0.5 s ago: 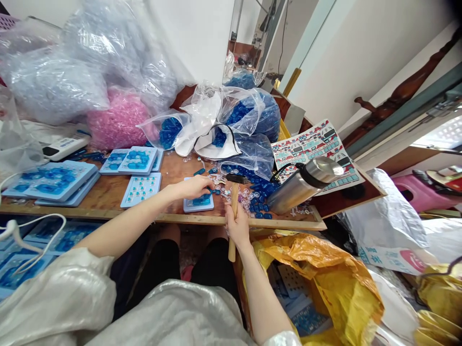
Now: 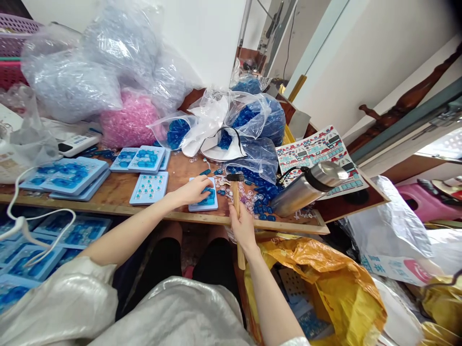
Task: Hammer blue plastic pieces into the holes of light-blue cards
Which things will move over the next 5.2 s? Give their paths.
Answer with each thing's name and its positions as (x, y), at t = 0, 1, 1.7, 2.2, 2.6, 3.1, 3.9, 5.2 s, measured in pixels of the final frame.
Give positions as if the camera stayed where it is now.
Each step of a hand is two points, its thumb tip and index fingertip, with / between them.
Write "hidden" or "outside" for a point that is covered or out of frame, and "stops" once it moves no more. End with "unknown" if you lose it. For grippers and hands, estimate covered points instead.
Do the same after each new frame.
wooden-handled hammer: (238, 213) (223, 204) (232, 202) (233, 218) (234, 213) (233, 216) (235, 215) (217, 211)
light-blue card with blue pieces: (204, 195) (202, 195) (201, 194) (200, 197) (200, 197) (200, 197) (201, 195) (119, 170)
left hand: (209, 192)/(212, 189) (209, 195)/(208, 190) (207, 191)/(209, 189) (208, 192)/(217, 193) (203, 190)/(220, 185) (205, 189)/(217, 182) (213, 196)/(212, 181) (114, 145)/(107, 139)
right hand: (231, 206)/(229, 206) (214, 194)/(216, 192) (225, 201)/(224, 200) (225, 208)/(224, 207) (227, 210)/(226, 206) (227, 213)/(225, 210) (228, 211)/(225, 209) (211, 203)/(209, 201)

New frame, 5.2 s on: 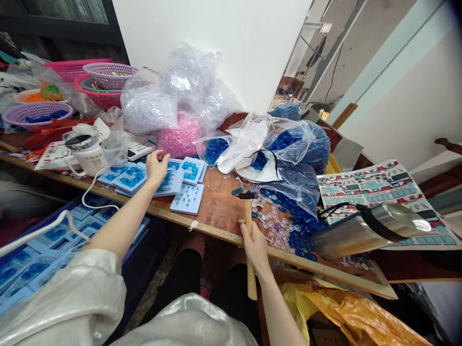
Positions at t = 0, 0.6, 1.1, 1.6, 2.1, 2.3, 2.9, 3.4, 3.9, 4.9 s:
wooden-handled hammer: (249, 235) (248, 238) (274, 240) (269, 237) (267, 236) (265, 236) (262, 235) (262, 237) (263, 237) (273, 243)
light-blue card with blue pieces: (166, 179) (163, 188) stops
light-blue card with holes: (188, 197) (195, 200) (241, 217) stops
left hand: (168, 158)/(164, 153) (194, 198)/(191, 194) (244, 222)/(246, 216) (229, 187)/(232, 183) (237, 206)/(236, 203) (237, 207)/(236, 203) (233, 196)/(235, 192) (237, 188)/(237, 186) (243, 206)/(242, 205) (256, 201)/(258, 204)
right hand: (243, 225)/(241, 223) (243, 228)/(240, 226) (273, 227)/(270, 226) (266, 228)/(263, 226) (263, 227)/(260, 225) (261, 226)/(258, 223) (258, 224)/(256, 213) (260, 226)/(255, 219) (260, 226)/(256, 219) (272, 233)/(267, 235)

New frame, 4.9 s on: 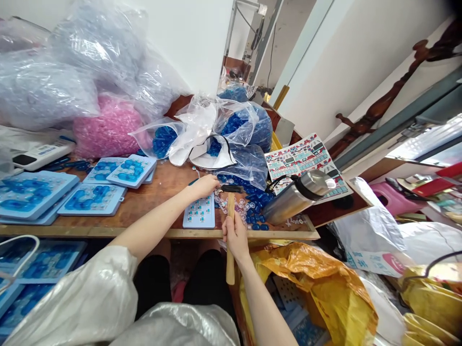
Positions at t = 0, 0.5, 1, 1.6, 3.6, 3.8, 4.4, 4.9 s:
wooden-handled hammer: (231, 227) (231, 227) (231, 228) (238, 230) stops
left hand: (214, 188)/(217, 190) (211, 192)/(214, 189) (205, 199)/(204, 197) (218, 202)/(223, 201) (216, 197)/(218, 195) (218, 195)/(221, 197) (193, 207)/(193, 202) (209, 205)/(210, 203)
right hand: (229, 217)/(225, 220) (229, 218)/(225, 220) (226, 217)/(223, 209) (236, 216)/(231, 215) (236, 219)/(232, 216) (237, 219)/(232, 218) stops

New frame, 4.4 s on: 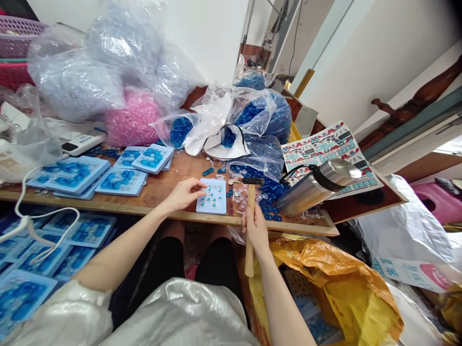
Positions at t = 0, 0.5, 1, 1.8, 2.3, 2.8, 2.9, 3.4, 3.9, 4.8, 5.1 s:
wooden-handled hammer: (250, 219) (250, 220) (238, 211) (241, 212) (245, 206) (251, 216) (251, 216) (251, 214) (250, 216) (241, 215) (261, 234)
left hand: (205, 193)/(206, 189) (221, 192)/(222, 191) (219, 193)/(219, 188) (219, 192)/(220, 190) (217, 191)/(219, 191) (233, 176)/(235, 179) (234, 176)/(235, 179) (209, 190)/(210, 188) (202, 199)/(202, 197) (205, 197)/(204, 195) (236, 202)/(237, 202)
right hand: (248, 209)/(244, 208) (247, 209)/(244, 209) (236, 210)/(236, 201) (238, 214)/(239, 203) (243, 207)/(244, 198) (249, 208)/(245, 206) (250, 208)/(245, 207) (249, 208)/(245, 209) (248, 208)/(244, 209) (238, 216)/(237, 206) (257, 222)/(255, 213)

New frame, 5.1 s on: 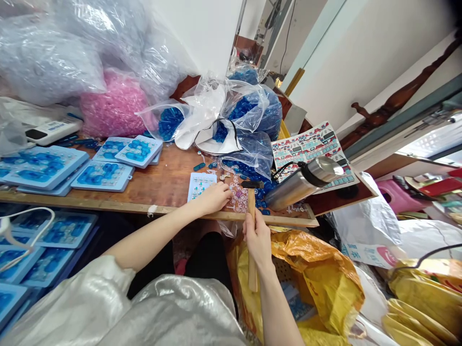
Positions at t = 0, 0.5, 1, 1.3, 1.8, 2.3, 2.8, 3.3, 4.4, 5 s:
wooden-handled hammer: (252, 227) (247, 229) (233, 217) (219, 210) (240, 206) (258, 228) (250, 227) (248, 224) (260, 232) (231, 200)
left hand: (228, 197)/(229, 197) (203, 193)/(204, 191) (202, 195)/(199, 192) (200, 196)/(199, 192) (206, 193)/(207, 186) (227, 188)/(231, 189) (234, 204)/(236, 206) (203, 193)/(206, 189) (224, 195)/(228, 194) (201, 189)/(206, 181)
right hand: (249, 216)/(246, 207) (242, 219)/(240, 211) (229, 219)/(229, 208) (220, 214)/(220, 204) (236, 211)/(234, 200) (255, 219)/(253, 209) (248, 216)/(244, 212) (245, 215)/(241, 210) (256, 221)/(253, 214) (228, 205)/(227, 194)

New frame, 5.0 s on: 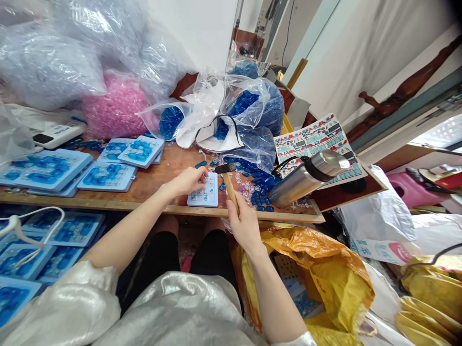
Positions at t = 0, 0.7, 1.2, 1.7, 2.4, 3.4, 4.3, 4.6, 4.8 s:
wooden-handled hammer: (232, 197) (245, 207) (266, 230) (228, 210) (211, 216) (218, 218) (217, 213) (239, 210) (242, 215)
left hand: (203, 187)/(207, 179) (209, 183)/(212, 178) (236, 193)/(236, 192) (192, 199)/(193, 197) (191, 199)/(192, 196) (196, 198)/(198, 196) (201, 201)/(200, 191) (200, 168)/(203, 167) (199, 164)/(202, 162)
right hand: (230, 203)/(228, 191) (242, 209)/(240, 201) (261, 221)/(257, 222) (226, 217)/(225, 204) (212, 222)/(211, 210) (217, 225)/(217, 215) (221, 220)/(221, 208) (237, 216)/(236, 205) (241, 221)/(240, 209)

